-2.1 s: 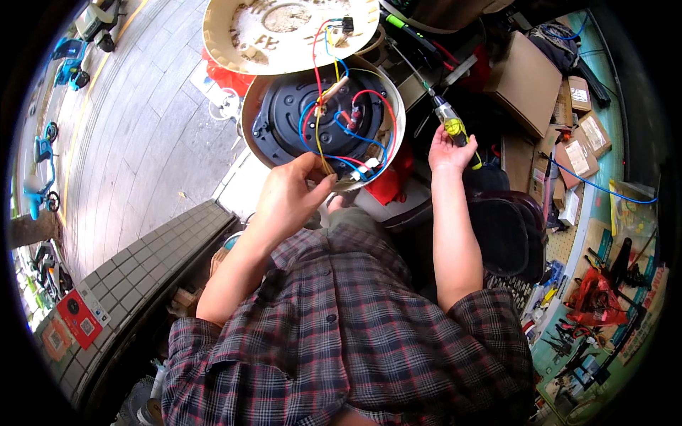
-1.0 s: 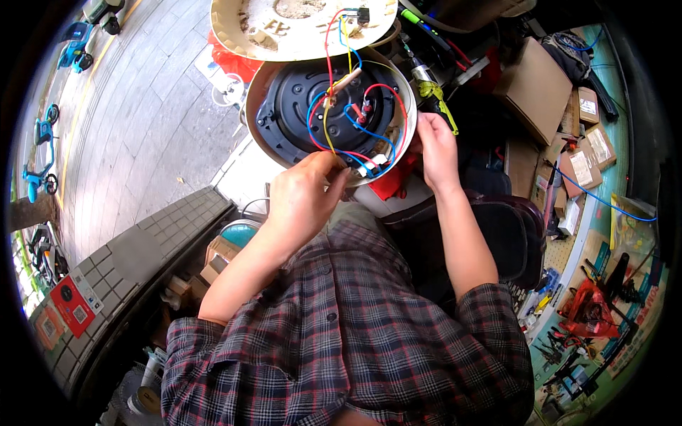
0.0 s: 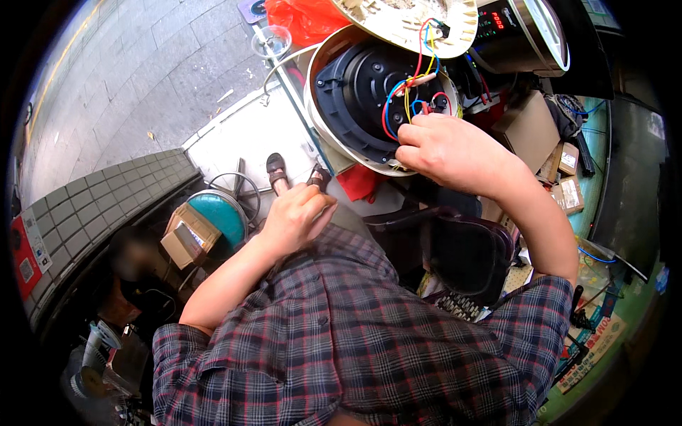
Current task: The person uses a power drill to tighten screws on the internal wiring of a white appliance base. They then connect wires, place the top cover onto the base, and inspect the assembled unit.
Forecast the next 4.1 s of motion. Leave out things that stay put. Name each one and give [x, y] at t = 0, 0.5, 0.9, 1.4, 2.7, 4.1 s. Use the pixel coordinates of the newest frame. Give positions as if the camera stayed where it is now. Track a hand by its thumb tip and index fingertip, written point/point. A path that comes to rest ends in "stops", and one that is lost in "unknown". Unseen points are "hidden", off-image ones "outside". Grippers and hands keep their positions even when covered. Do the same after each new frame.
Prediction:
left hand: [332, 206]/[330, 201] [348, 220]/[361, 200] [371, 215]/[393, 178] [393, 204]/[389, 173] [347, 190]/[380, 160] [372, 171]/[376, 155]
right hand: [417, 162]/[418, 157] [404, 164]/[404, 159] [416, 168]/[415, 160] [417, 168]/[410, 160] [397, 206]/[395, 176] [401, 207]/[399, 184]

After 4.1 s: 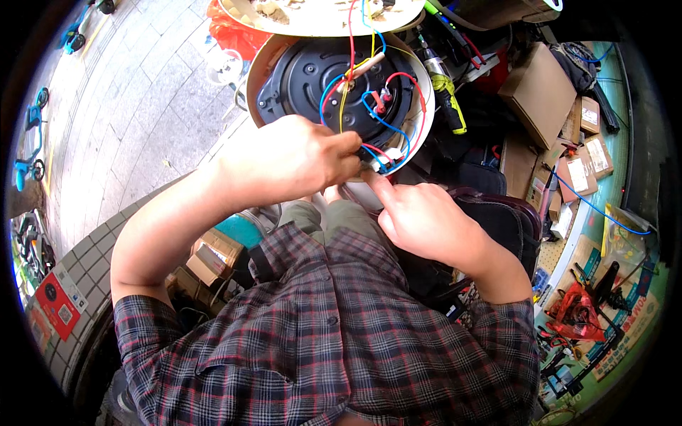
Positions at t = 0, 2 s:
right hand: [386, 211]/[382, 186] [359, 198]/[376, 200]

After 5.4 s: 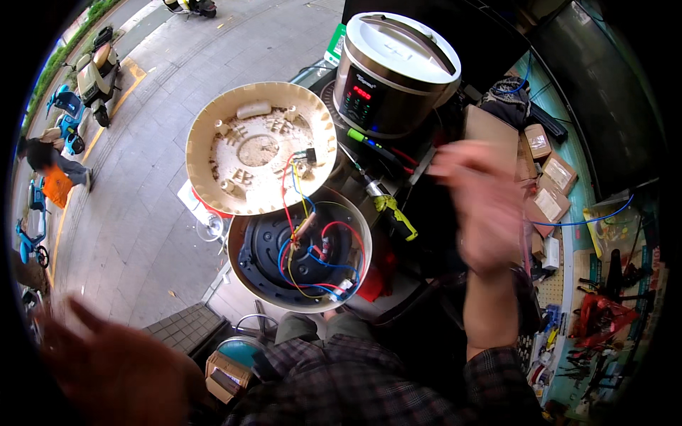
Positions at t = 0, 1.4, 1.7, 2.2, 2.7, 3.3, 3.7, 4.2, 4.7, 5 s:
round white appliance cover: [261, 148] [261, 148] [275, 141] [289, 117] [333, 130] [330, 200] [294, 178] [263, 179] [251, 175] [254, 179]
left hand: outside/[83, 315] [190, 186]/[211, 186] [210, 178]/[222, 171] [200, 156]/[204, 134] [222, 194]/[219, 144] [267, 260]/[263, 229] [254, 258]/[233, 219] [235, 260]/[222, 232] [224, 262]/[208, 228] [231, 266]/[213, 233]
right hand: [449, 179]/[441, 169] [359, 141]/[354, 137] [347, 120]/[337, 127] [395, 173]/[381, 141] [402, 182]/[387, 158] [351, 168]/[347, 153] [320, 170]/[311, 166] [365, 208]/[358, 197] [368, 307]/[355, 282] [369, 307]/[355, 281]

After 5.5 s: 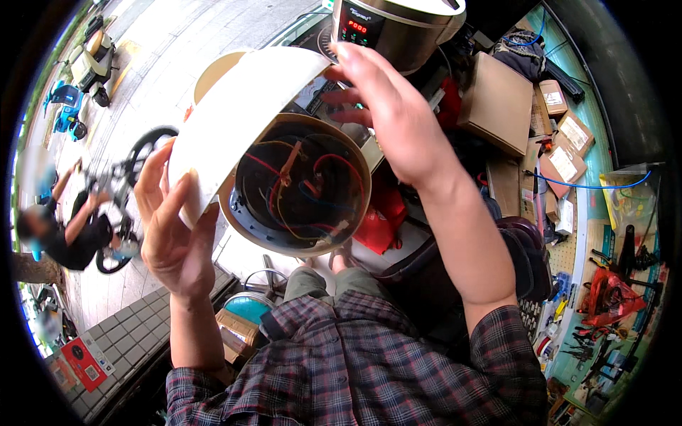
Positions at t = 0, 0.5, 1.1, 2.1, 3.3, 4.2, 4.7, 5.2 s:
round white appliance cover: [240, 119] [299, 180] [295, 185] [287, 185] [278, 182] [270, 188] stops
left hand: [216, 207]/[192, 175] [344, 277]/[356, 264] [230, 214]/[213, 186] [225, 211]/[213, 183] [215, 188]/[209, 164] [201, 194]/[195, 175] [197, 203]/[196, 181] [204, 206]/[193, 185]
right hand: [349, 59]/[326, 54] [386, 144]/[365, 126] [361, 171]/[363, 135] [339, 172]/[348, 130] [333, 202]/[368, 160] [332, 207]/[366, 168] [331, 213]/[368, 171] [336, 214]/[370, 170]

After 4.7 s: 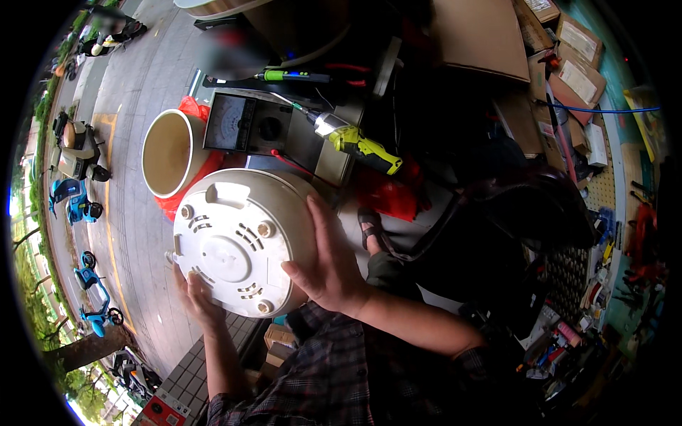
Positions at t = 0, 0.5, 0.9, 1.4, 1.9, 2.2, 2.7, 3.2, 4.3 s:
round white appliance cover: [232, 251] [233, 252] [232, 252] [234, 248] [241, 242] [243, 234] [252, 226] [242, 236] [249, 232]
left hand: [187, 277]/[182, 253] [193, 278]/[182, 257] [190, 276]/[181, 252] [200, 284]/[212, 262] [198, 277]/[196, 248] [194, 270]/[196, 235] [198, 257]/[197, 222] [196, 266]/[193, 232] [220, 268]/[204, 237]
right hand: [282, 267]/[315, 196] [286, 268]/[316, 196] [284, 267]/[316, 195] [317, 237]/[316, 188] [281, 229]/[271, 173] [296, 207]/[283, 161] [306, 194]/[288, 149] [290, 206]/[272, 158] [285, 205]/[283, 152]

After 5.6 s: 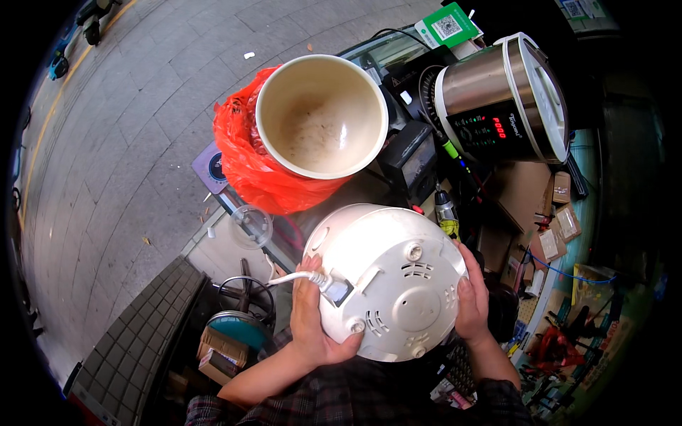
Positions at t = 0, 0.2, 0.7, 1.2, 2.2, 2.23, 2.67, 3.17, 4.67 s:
round white appliance cover: [396, 296] [397, 296] [394, 294] [395, 291] [374, 277] [374, 277] [346, 270] [272, 244] [231, 235]
left hand: [361, 326]/[315, 272] [362, 326]/[317, 272] [353, 325]/[305, 266] [345, 323]/[292, 252] [394, 240]/[378, 193] [393, 238]/[379, 192] [384, 214]/[369, 179] [266, 188]/[279, 138] [241, 146]/[250, 128]
right hand: [463, 280]/[458, 244] [463, 281]/[457, 246] [459, 277]/[452, 242] [456, 285]/[454, 247] [408, 327]/[434, 297] [407, 326]/[433, 296] [410, 328]/[428, 299] [410, 383]/[444, 343] [419, 331]/[435, 315]

